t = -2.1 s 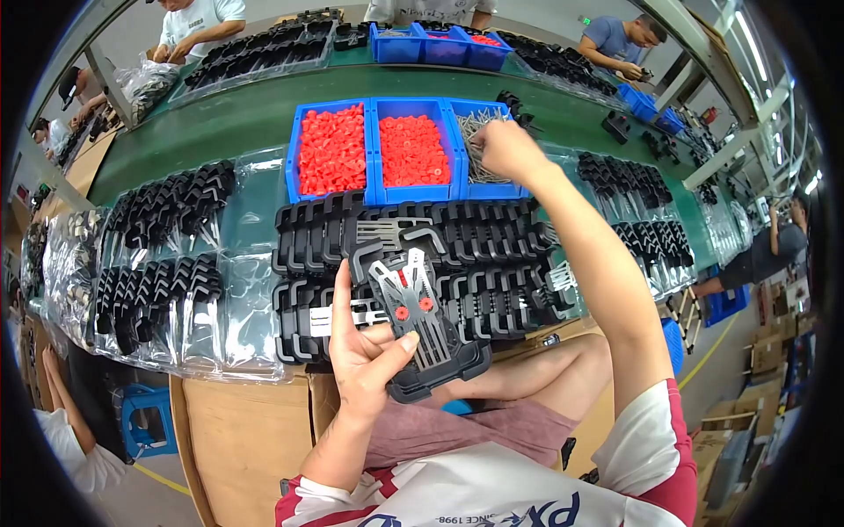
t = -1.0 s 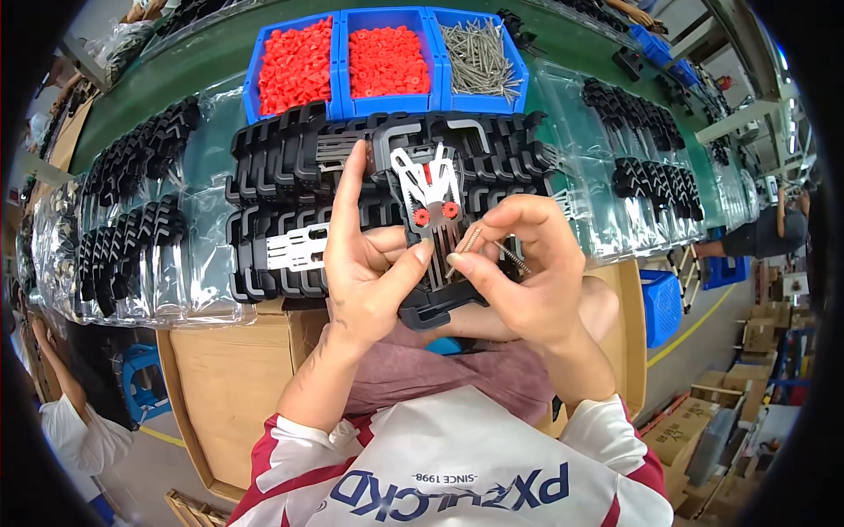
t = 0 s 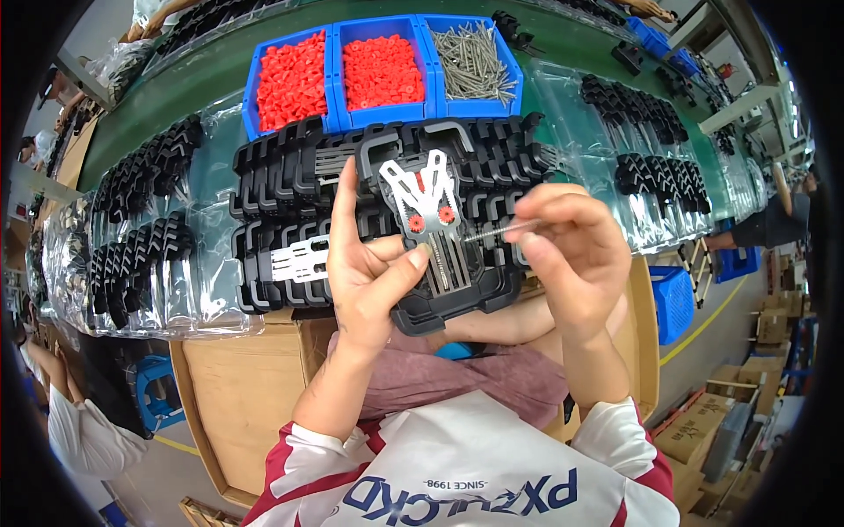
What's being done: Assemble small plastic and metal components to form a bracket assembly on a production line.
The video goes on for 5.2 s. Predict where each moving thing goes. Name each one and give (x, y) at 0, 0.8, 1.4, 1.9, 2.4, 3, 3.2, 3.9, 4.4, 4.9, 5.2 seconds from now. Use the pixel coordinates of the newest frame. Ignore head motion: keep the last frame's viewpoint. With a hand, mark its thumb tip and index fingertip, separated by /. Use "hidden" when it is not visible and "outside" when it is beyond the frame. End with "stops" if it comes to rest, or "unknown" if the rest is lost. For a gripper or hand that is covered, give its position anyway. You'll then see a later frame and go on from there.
black bracket assembly with red button: (433, 227) (438, 227) (445, 230) (447, 232) (444, 224) (445, 216) (443, 212) (454, 217) (468, 201) (493, 191) (492, 187)
thin metal springs: (494, 233) (468, 262) (463, 258) (455, 260) (456, 253) (459, 247) (458, 243) (469, 246) (474, 235) (495, 223) (494, 221)
black plastic cover plate: hidden hidden hidden hidden hidden hidden hidden hidden (570, 264) (620, 276) (621, 281)
left hand: (417, 258)/(348, 173) (426, 252)/(355, 169) (431, 258)/(362, 172) (436, 256)/(364, 171) (438, 258)/(361, 174) (438, 250)/(351, 173) (438, 248)/(352, 170) (446, 243)/(365, 165) (480, 219)/(422, 156) (508, 216)/(454, 149) (512, 210)/(452, 145)
right hand: (504, 252)/(519, 211) (496, 251)/(484, 222) (469, 259)/(483, 225) (472, 263)/(471, 247) (479, 255)/(470, 237) (481, 247)/(472, 228) (481, 244)/(472, 226) (530, 228)/(523, 211) (639, 302)/(639, 298) (601, 286)/(608, 274) (612, 296)/(625, 278)

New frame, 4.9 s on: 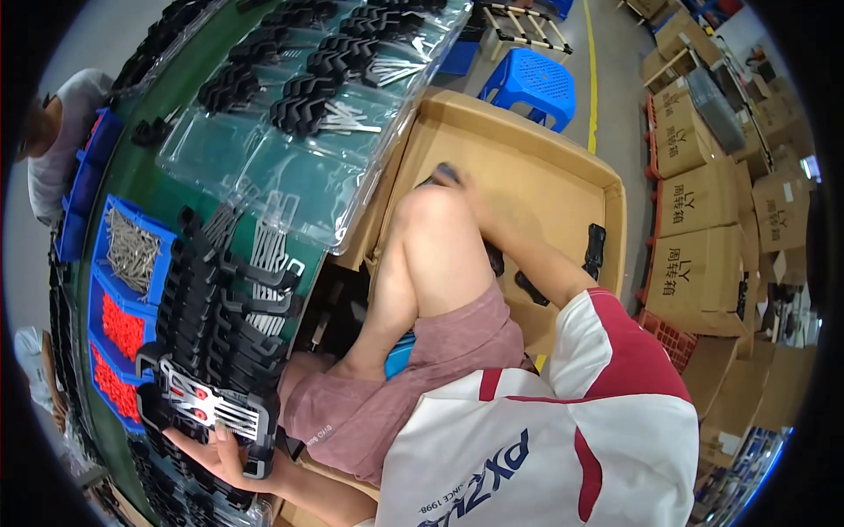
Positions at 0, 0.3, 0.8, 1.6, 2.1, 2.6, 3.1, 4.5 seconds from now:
black bracket assembly with red button: (207, 408) (203, 408) (231, 418) (197, 431) (198, 450) (211, 463) (224, 463) (211, 499)
thin metal springs: (233, 415) (232, 415) (242, 437) (208, 437) (201, 440) (207, 445) hidden hidden
black plastic cover plate: (444, 175) (455, 174) (506, 210) (203, 472) (224, 444) (225, 445) (237, 447) hidden
left hand: (218, 435)/(175, 419) (214, 432)/(172, 417) (225, 451)/(171, 433) (206, 454)/(181, 443) (218, 456)/(199, 454) (222, 461)/(212, 459) (246, 466)/(230, 466) (218, 500)/(186, 490)
right hand: (442, 200)/(438, 181) (468, 187)/(460, 159) (528, 198)/(511, 196) (245, 474)/(175, 384) (240, 463)/(172, 428) (235, 457)/(173, 432) (238, 459)/(184, 448) (211, 511)/(185, 497)

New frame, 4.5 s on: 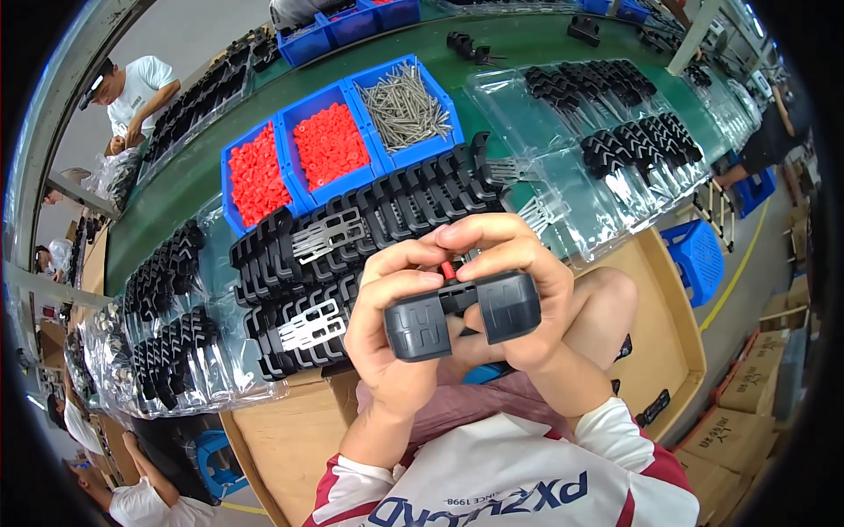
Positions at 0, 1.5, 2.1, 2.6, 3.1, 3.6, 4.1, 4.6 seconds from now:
black bracket assembly with red button: (459, 303) (283, 319) (335, 319) (315, 316) (466, 156) (434, 36) stops
left hand: (464, 311)/(437, 272) (267, 306)/(209, 264) (302, 331)/(227, 285) (295, 317)/(215, 269) (442, 314)/(390, 223) (446, 432)/(460, 395) (329, 406)/(310, 396) (363, 421)/(354, 420)
right hand: (446, 313)/(464, 274) (425, 452)/(453, 290) (390, 469)/(419, 291) (394, 457)/(427, 288) (492, 246)/(476, 180) (462, 80)/(477, 70) (499, 106)/(495, 97) (486, 93)/(485, 86)

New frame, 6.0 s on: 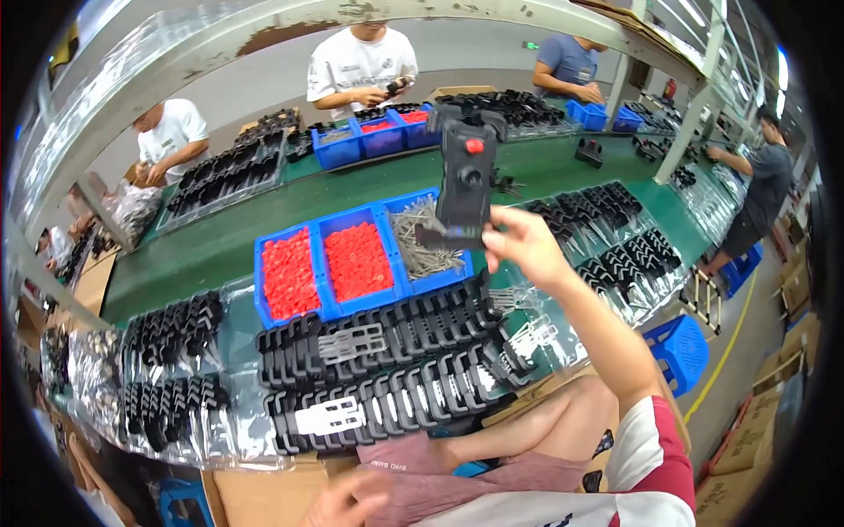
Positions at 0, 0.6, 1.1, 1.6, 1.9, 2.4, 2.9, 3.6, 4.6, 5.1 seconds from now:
black bracket assembly with red button: (464, 178) (403, 390) (378, 410) (368, 432) (355, 446) (361, 456) (368, 444) (347, 444) (420, 450) (439, 453)
left hand: (377, 493)/(381, 482) (399, 416)/(403, 370) (390, 419)/(331, 335) (381, 413)/(303, 383) (360, 433)/(290, 402) (348, 450)/(294, 419) (348, 438)/(299, 403) (348, 441)/(286, 408) (405, 450)/(358, 421) (437, 467)/(438, 447)
right hand: (487, 247)/(474, 228) (466, 427)/(454, 395) (470, 444)/(426, 401) (455, 507)/(480, 355) (416, 519)/(444, 394) (393, 506)/(419, 407) (391, 520)/(414, 398) (396, 502)/(424, 404) (427, 504)/(441, 410) (440, 512)/(471, 417)

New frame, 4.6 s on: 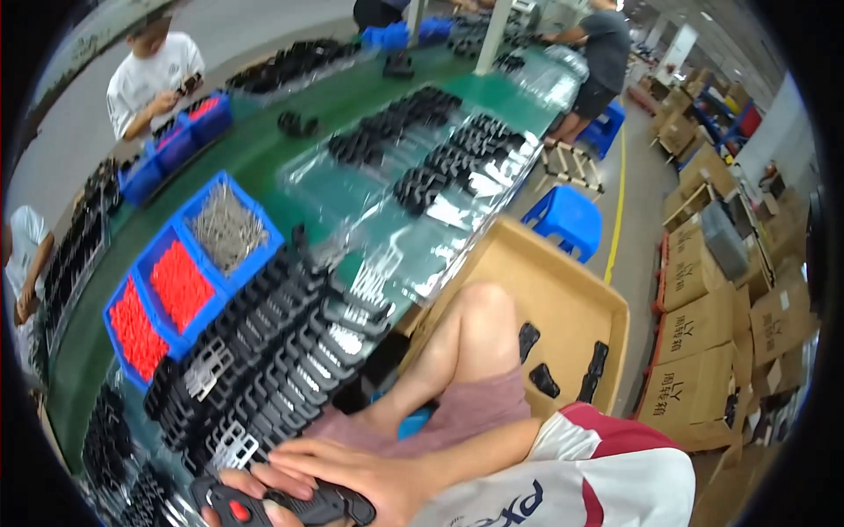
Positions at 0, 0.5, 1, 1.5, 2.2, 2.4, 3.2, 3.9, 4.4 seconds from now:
black bracket assembly with red button: (283, 503) (299, 503) outside outside (241, 526) (246, 521) (217, 512) (243, 453) (263, 500)
left hand: (268, 510)/(206, 501) (309, 516)/(278, 510) outside/(171, 520) outside (242, 523)/(185, 518) (247, 520)/(184, 510) (223, 509)/(170, 497) (224, 465)/(169, 387) (276, 489)/(203, 481)
right hand: outside/(274, 457) outside/(310, 452) outside/(299, 464) outside/(264, 484) outside/(264, 471) outside/(286, 463) outside/(305, 438) (320, 495)/(297, 419) outside/(282, 443)

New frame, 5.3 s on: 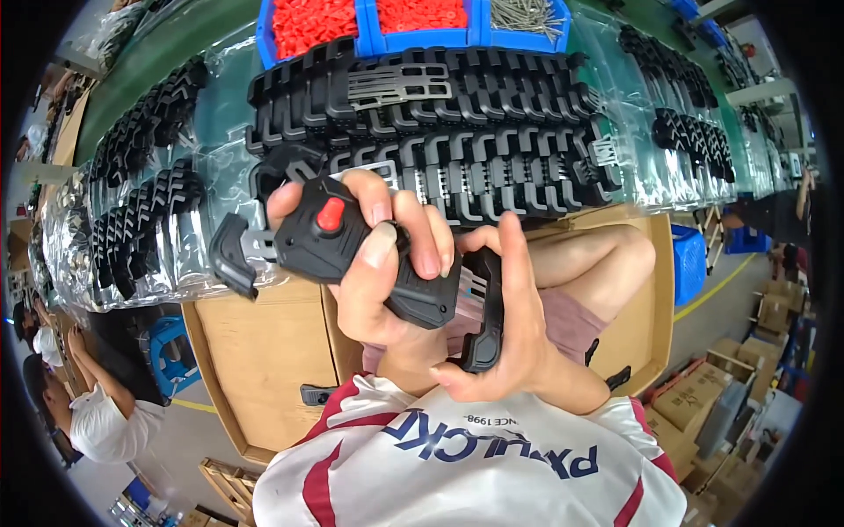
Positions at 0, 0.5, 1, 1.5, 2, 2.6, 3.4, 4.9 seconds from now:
black bracket assembly with red button: (367, 253) (430, 215) (504, 205) (486, 225) (449, 262) (507, 237) hidden (423, 165)
left hand: (363, 237)/(262, 182) (410, 210)/(312, 142) (478, 185)/(464, 145) (491, 208)/(432, 114) (480, 258)/(352, 148) (522, 227)/(424, 129) (543, 215)/(534, 125) (375, 205)/(280, 147)
right hand: (418, 377)/(494, 214) (455, 325)/(518, 159) (480, 320)/(548, 145) (486, 333)/(542, 155) (507, 397)/(527, 211) (520, 347)/(564, 194) (543, 313)/(605, 184) (552, 281)/(595, 179)

